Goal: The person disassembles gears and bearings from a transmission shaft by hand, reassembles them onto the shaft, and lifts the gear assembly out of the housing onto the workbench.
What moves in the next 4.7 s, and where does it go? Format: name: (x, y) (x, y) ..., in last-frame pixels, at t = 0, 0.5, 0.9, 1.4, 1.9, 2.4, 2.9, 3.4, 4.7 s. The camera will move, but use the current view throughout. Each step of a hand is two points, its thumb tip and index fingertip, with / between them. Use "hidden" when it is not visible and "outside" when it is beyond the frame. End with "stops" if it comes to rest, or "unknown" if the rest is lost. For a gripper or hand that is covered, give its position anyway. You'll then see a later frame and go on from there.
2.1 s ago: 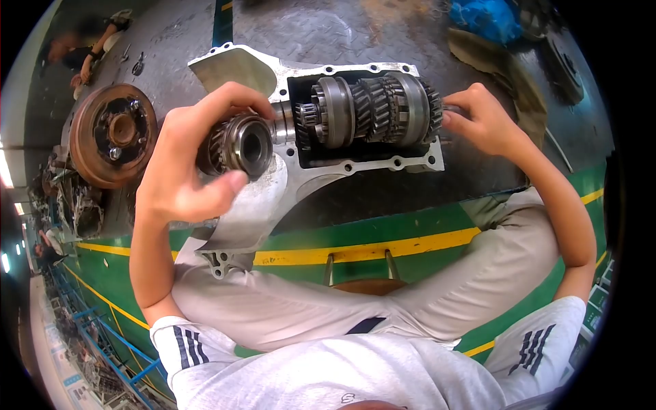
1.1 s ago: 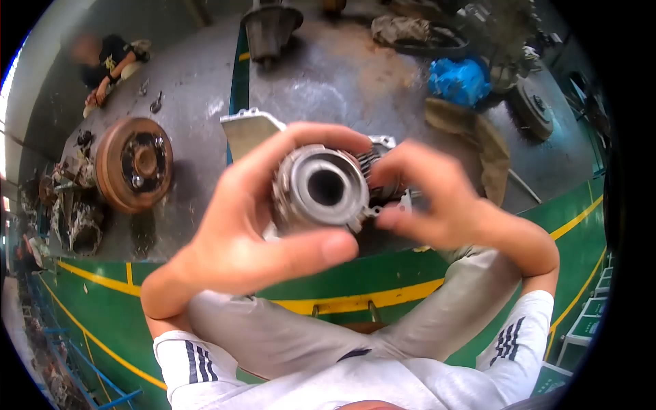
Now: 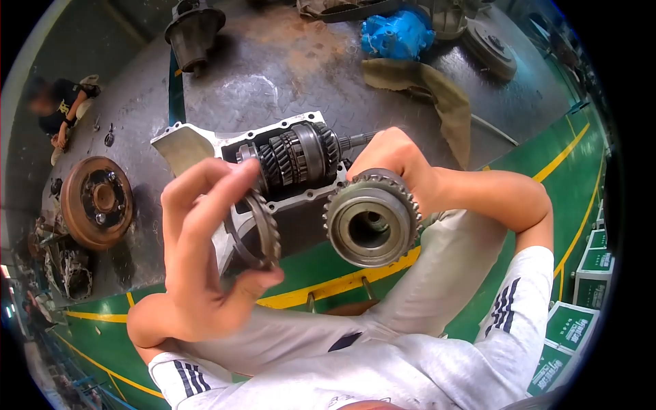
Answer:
steel input shaft with helical gear: (372, 217) (413, 170) (431, 154) (402, 150) (337, 198) (337, 239) (330, 240) (390, 230) (419, 128)
toothed brass synchronizer ring: (253, 230) (184, 179) (201, 187) (196, 187) (187, 186) (187, 186) (187, 186) (187, 186) (206, 189)
small needle roller bearing: (233, 175) (233, 175) (233, 175) (233, 174) (268, 220) (294, 246) (302, 251) hidden hidden
left hand: (285, 275)/(233, 167) (198, 194)/(179, 153) (209, 206)/(203, 161) (232, 190)/(226, 169) (251, 223)/(252, 184) (297, 267)/(278, 231) (278, 275)/(283, 254) (280, 278)/(267, 239) (178, 195)/(186, 178)
right hand: (353, 219)/(349, 207) (379, 193)/(383, 169) (384, 156)/(397, 158) (374, 168)/(367, 133) (332, 206)/(335, 202) (334, 248)/(343, 238) (324, 259)/(329, 250) (361, 235)/(364, 219) (426, 137)/(431, 132)

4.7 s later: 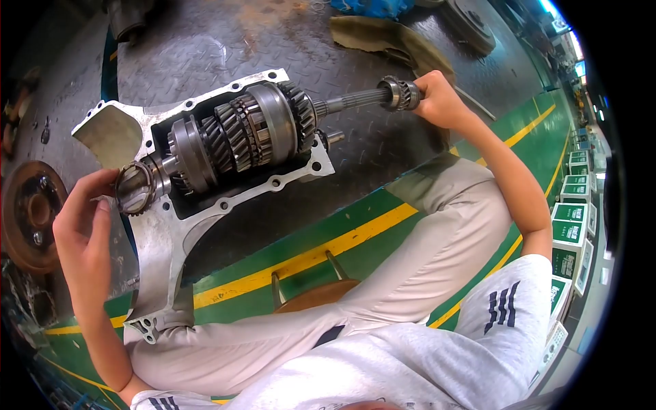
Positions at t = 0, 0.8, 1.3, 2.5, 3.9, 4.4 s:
steel input shaft with helical gear: (400, 94) (401, 92) (406, 91) (332, 241) (310, 208) (326, 220)
small needle roller bearing: hidden hidden hidden hidden (294, 269) (246, 292)
left hand: (102, 202)/(109, 177) (115, 193)/(117, 179) (103, 187)/(112, 175) (259, 336)/(286, 281) (283, 302)/(279, 263) (256, 297)/(228, 291)
right hand: (408, 105)/(414, 100) (407, 105)/(405, 95) (408, 118)/(404, 105) (340, 257)/(335, 240) (327, 202)/(306, 193) (320, 231)/(315, 219)

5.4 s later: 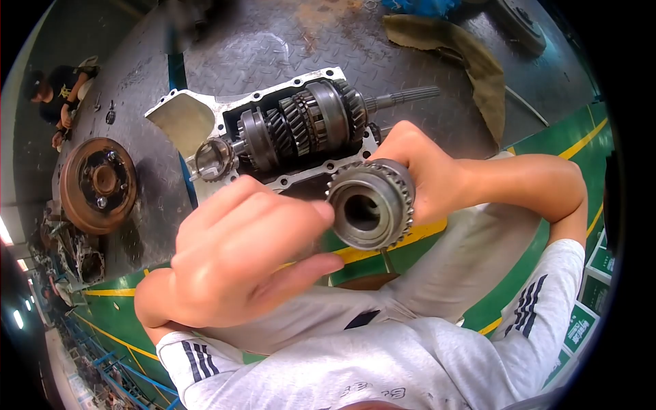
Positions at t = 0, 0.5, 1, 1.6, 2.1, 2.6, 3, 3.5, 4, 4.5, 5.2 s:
steel input shaft with helical gear: (371, 204) (375, 214) (379, 228) (376, 234) (384, 234) (398, 242) (400, 246) (387, 230) (369, 197) stops
small needle roller bearing: (317, 244) (332, 249) (340, 261) (338, 269) (347, 268) (392, 257) (397, 261) (380, 243) (356, 209) (347, 208) (345, 208)
left hand: (322, 261)/(331, 210) (336, 263)/(325, 219) (342, 280)/(339, 230) (345, 291)/(344, 245) (346, 293)/(348, 243) (348, 266)/(366, 226) (359, 280)/(372, 254) (355, 262)/(361, 196) (323, 247)/(346, 209) (327, 245)/(330, 203) (324, 242)/(320, 208)
right hand: (368, 216)/(366, 202) (358, 221)/(353, 210) (362, 236)/(356, 217) (362, 236)/(356, 222) (364, 240)/(357, 222) (366, 241)/(360, 225) (363, 245)/(359, 223) (364, 235)/(357, 215) (352, 215)/(349, 198) stops

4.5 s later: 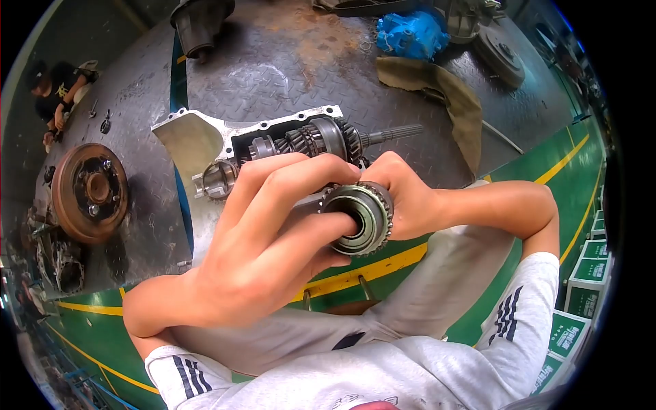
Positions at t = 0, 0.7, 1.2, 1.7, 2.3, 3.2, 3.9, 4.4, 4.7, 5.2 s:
steel input shaft with helical gear: (358, 217) (361, 216) (361, 211) (403, 136) (392, 218) (331, 153) (354, 144) (355, 155) (338, 163) (323, 177)
toothed brass synchronizer ring: (219, 179) (219, 179) (219, 179) (219, 179) (219, 179) (219, 179) (211, 113) (318, 181) (320, 188) (320, 188)
small needle roller bearing: (352, 223) (351, 222) (336, 222) hidden hidden hidden hidden hidden hidden hidden
aluminium transmission housing with gear train: (258, 162) (258, 162) (258, 162) (258, 162) (264, 181) (250, 119) stops
left hand: (332, 257)/(341, 217) (330, 254)/(335, 220) (321, 247)/(318, 222) (279, 202)/(281, 182) (267, 271)/(247, 249) (221, 188)/(213, 178) (214, 142)/(211, 130) (304, 198)/(313, 187) (309, 190)/(308, 157) (313, 196)/(314, 164)
right hand: (349, 229)/(348, 218) (350, 233)/(347, 219) (348, 226)/(346, 216) (385, 162)/(384, 149) (390, 206)/(382, 187) (349, 142)/(336, 123) (377, 133)/(361, 117) (391, 148)/(380, 135) (369, 157)/(362, 149) (347, 160)/(336, 155)

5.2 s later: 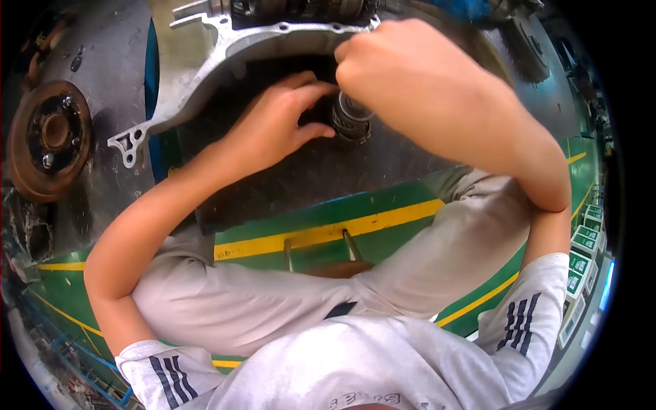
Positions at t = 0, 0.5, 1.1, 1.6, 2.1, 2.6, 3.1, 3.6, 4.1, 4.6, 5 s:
steel input shaft with helical gear: (354, 111) (369, 122) (361, 130) (372, 114) (380, 106) (390, 132) (381, 126) (362, 175) (366, 174) (367, 178) (375, 173)
toothed brass synchronizer ring: (352, 127) (360, 135) (360, 136) (362, 124) (360, 118) (352, 110) (430, 110) (424, 152) (454, 144) (442, 156) (460, 151)
left hand: (326, 136)/(333, 95) (333, 138)/(342, 101) (337, 144)/(341, 110) (342, 131)/(345, 97) (354, 139)/(347, 94) (357, 105)/(353, 92) (383, 172)/(385, 72) (374, 229)/(362, 113) (385, 177)/(342, 97) (386, 234)/(365, 115) (390, 220)/(372, 102)
right hand: (391, 93)/(376, 85) (425, 136)/(421, 117) (400, 110)/(392, 104) (414, 108)/(405, 93) (422, 92)/(416, 80) (431, 142)/(426, 131) (402, 153)/(402, 143) (393, 202)/(384, 190) (386, 207)/(380, 202) (391, 210)/(390, 205) (387, 211)/(379, 205)

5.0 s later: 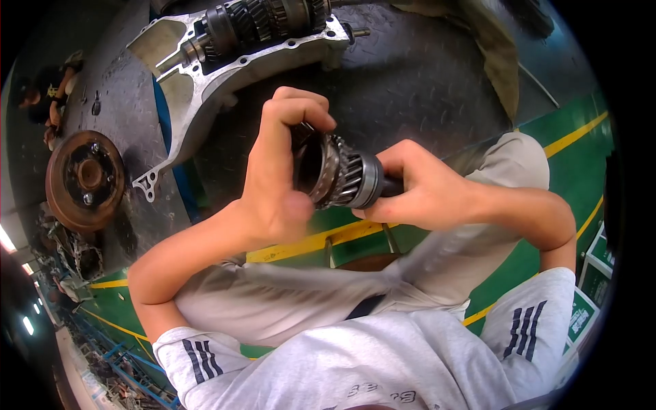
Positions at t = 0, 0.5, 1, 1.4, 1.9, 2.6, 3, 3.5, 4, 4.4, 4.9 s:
steel input shaft with helical gear: (351, 176) (353, 174) (354, 184) (358, 143) (356, 151) (368, 156) (371, 173) (355, 150) (331, 116) (312, 132) (305, 137)
toothed brass synchronizer ring: (324, 171) (326, 175) (324, 184) (329, 137) (329, 149) (329, 155) (352, 172) (330, 147) (312, 125) (318, 145) hidden
left hand: (320, 230)/(314, 116) (332, 230)/(327, 125) (331, 240)/(327, 131) (329, 194)/(328, 90) (322, 193)/(330, 114) (325, 211)/(297, 76) (338, 232)/(344, 107) (331, 189)/(326, 117) (329, 148)/(324, 98) (317, 162)/(306, 115) (310, 164)/(305, 120)
right hand: (364, 212)/(361, 206) (364, 217)/(358, 209) (372, 216)/(362, 204) (362, 189)/(356, 183) (368, 187)/(372, 182) (365, 200)/(376, 199) (374, 217)/(377, 211) (379, 180)/(383, 171) (377, 112)/(372, 93) (322, 110)/(312, 90) (332, 112)/(331, 91)

